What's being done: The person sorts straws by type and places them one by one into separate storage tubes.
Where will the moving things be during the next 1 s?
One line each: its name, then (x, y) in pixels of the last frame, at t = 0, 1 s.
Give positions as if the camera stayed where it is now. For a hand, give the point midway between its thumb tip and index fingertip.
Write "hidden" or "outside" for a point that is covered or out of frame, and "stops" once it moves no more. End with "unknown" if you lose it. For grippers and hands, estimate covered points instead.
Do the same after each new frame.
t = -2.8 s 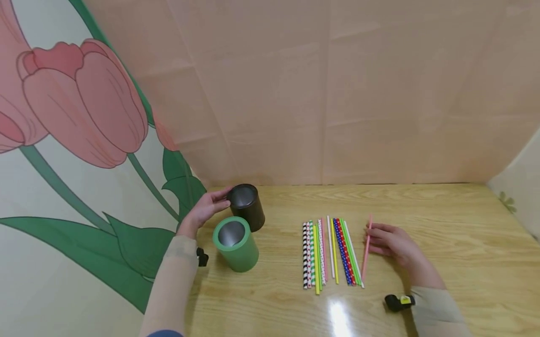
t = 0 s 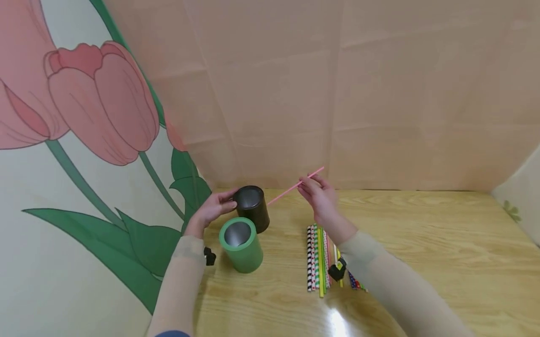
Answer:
pink straw: (295, 186) (271, 185)
right hand: (315, 178) (287, 177)

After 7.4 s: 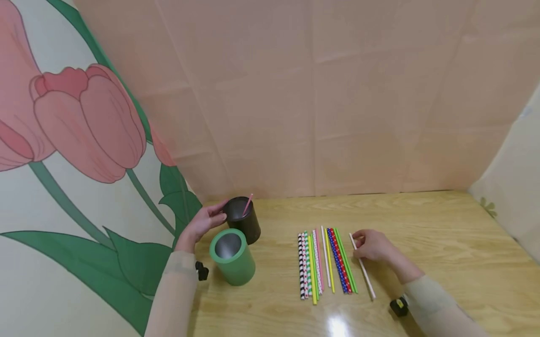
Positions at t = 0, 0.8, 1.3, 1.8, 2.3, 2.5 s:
white straw: (362, 266) (367, 260) (363, 257) (361, 246) (359, 232) (350, 226)
right hand: (365, 248) (369, 241) (368, 237) (370, 227) (370, 215) (368, 213)

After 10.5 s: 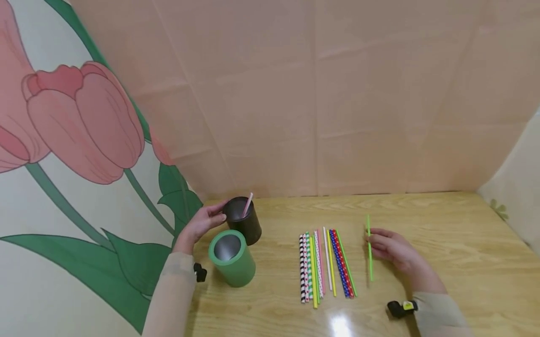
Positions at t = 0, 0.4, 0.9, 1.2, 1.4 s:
green straw: (370, 248) (363, 240) (356, 225) (349, 208) (332, 202)
right hand: (377, 235) (371, 227) (370, 213) (364, 201) (351, 197)

